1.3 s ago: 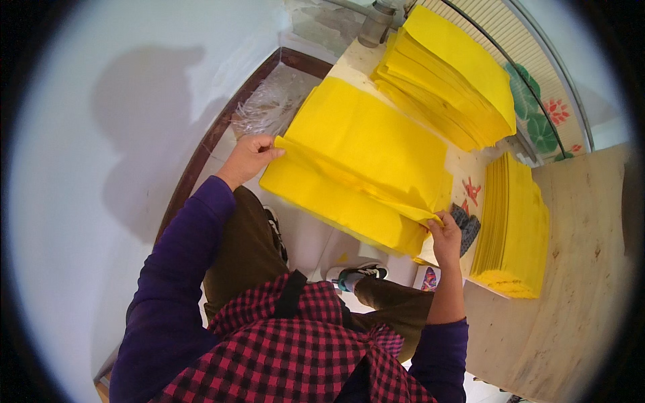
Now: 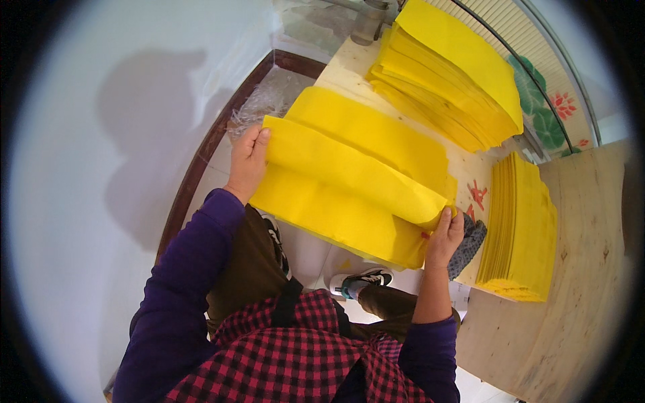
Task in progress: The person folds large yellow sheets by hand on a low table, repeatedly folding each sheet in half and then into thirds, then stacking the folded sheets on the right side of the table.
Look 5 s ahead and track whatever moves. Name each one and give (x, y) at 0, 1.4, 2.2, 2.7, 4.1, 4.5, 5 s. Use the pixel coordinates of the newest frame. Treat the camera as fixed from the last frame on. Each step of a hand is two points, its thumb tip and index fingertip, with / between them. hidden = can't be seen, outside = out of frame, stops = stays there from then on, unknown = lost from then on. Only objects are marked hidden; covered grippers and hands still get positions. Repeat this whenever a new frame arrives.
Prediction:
left hand: (268, 131)/(272, 134) (269, 141)/(262, 147) (266, 146)/(261, 151) (267, 149)/(260, 153) (296, 171)/(288, 150) (300, 172)/(289, 140) (298, 173)/(287, 141)
right hand: (447, 210)/(442, 207) (425, 210)/(427, 211) (425, 209)/(427, 211) (425, 207)/(428, 209) (420, 205)/(427, 205) (419, 193)/(429, 186) (333, 188)/(364, 164)

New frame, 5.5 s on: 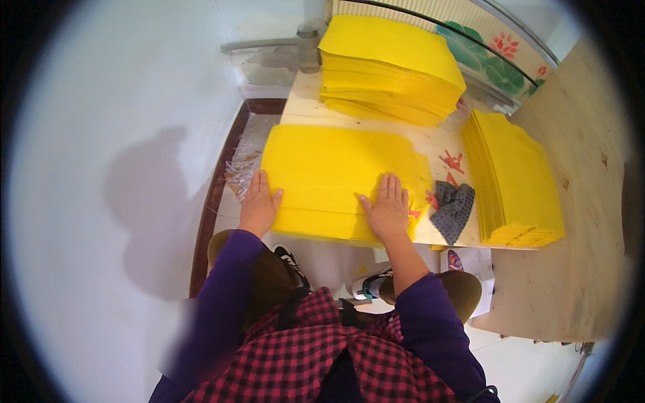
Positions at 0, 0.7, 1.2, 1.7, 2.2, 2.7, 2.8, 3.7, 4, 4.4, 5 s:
left hand: (277, 192)/(260, 174) (332, 198)/(322, 173) (315, 189)/(306, 164) (290, 191)/(280, 169) (299, 195)/(287, 170) (289, 202)/(273, 179) (275, 200)/(259, 181) (274, 203)/(284, 201) (274, 196)/(280, 194) (267, 190)/(273, 189) (260, 188)/(260, 182)
right hand: (361, 196)/(388, 175) (364, 197)/(389, 176) (343, 197)/(358, 169) (363, 200)/(386, 178) (348, 201)/(366, 176) (353, 215)/(373, 188) (355, 215)/(374, 189) (395, 216)/(382, 213) (396, 210)/(383, 210) (394, 207)/(384, 206) (408, 201)/(398, 201)

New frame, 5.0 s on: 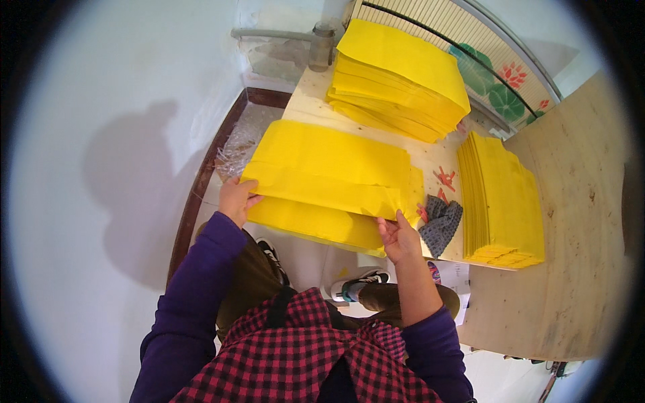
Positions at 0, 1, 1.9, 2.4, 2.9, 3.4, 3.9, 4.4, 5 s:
large yellow paper sheet: (329, 171) (325, 176) (334, 176) (335, 177) (331, 181) (331, 185) stops
left hand: (255, 181)/(255, 174) (259, 151)/(263, 155) (278, 145)/(280, 145) (271, 143)/(274, 143) (262, 154)/(265, 148) (260, 164)/(264, 159) (259, 167)/(261, 162) (252, 166)/(260, 164) (304, 183)/(307, 157)
right hand: (399, 211)/(389, 210) (396, 190)/(400, 201) (405, 169)/(408, 172) (406, 164)/(406, 163) (405, 179)/(405, 176) (400, 186)/(403, 185) (401, 189)/(404, 188) stops

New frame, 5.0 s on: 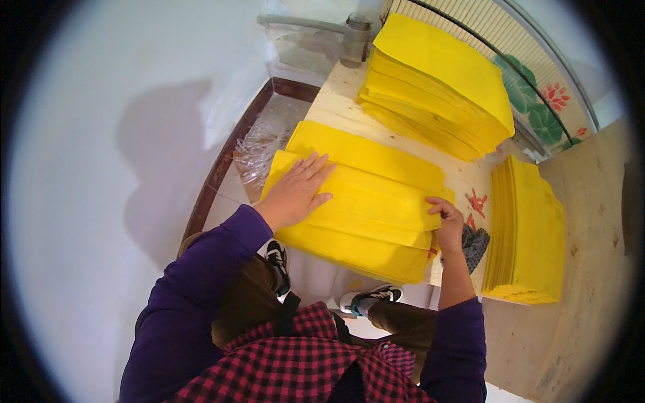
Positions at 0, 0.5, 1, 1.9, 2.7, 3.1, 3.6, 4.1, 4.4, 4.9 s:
left hand: (324, 194)/(330, 165) (322, 200)/(326, 171) (322, 197)/(327, 167) (323, 198)/(328, 171) (354, 196)/(353, 171) (389, 190)/(377, 167) (372, 194)/(358, 170) (364, 198)/(354, 172) (361, 199)/(352, 173) (349, 194)/(332, 163)
right hand: (427, 212)/(429, 211) (451, 210)/(448, 199) (444, 205)/(441, 192) (355, 194)/(374, 169) (389, 203)/(416, 186) (394, 199)/(416, 185) unknown

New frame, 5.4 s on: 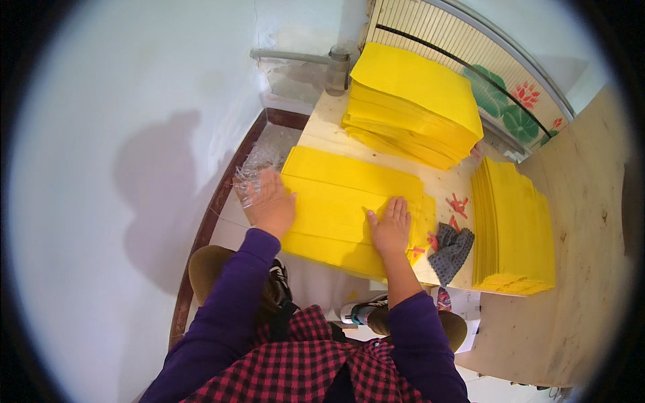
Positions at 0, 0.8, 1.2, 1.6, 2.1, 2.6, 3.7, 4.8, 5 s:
large yellow paper sheet: (339, 214) (336, 212) (334, 211) (329, 214) (331, 193) (394, 113) (351, 225) (348, 231) (348, 231)
left hand: (298, 194)/(281, 171) (276, 194)/(262, 178) (259, 183)/(245, 167) (265, 176)/(253, 159) (252, 167)/(236, 149) (358, 183)/(358, 141) (336, 235)/(341, 232) (319, 263)/(318, 253) (324, 253)/(323, 239)

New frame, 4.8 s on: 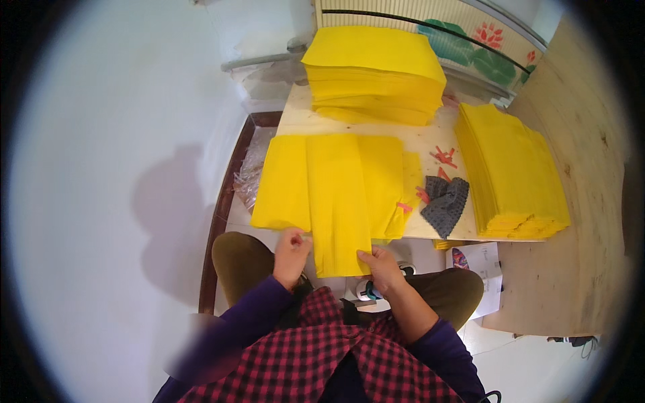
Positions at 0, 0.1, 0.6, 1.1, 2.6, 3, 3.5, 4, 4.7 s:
large yellow paper sheet: (338, 204) (338, 204) (338, 206) (335, 206) (334, 208) (335, 207) (337, 203) (337, 207) (375, 243)
left hand: (312, 237)/(311, 229) (312, 224)/(308, 211) (361, 188)/(369, 170) (352, 191)/(358, 170) (349, 172)/(352, 154) (348, 154)/(346, 138) (313, 151)/(311, 131) (283, 229)/(287, 218) (343, 205)/(356, 202)
right hand: (359, 250)/(354, 251) (358, 253)/(353, 254) (356, 259)/(351, 259) (355, 259)/(350, 259) (340, 221)/(358, 191) (339, 223)/(357, 192) (374, 268)/(382, 249) (363, 257)/(356, 259) (421, 275)/(412, 271)

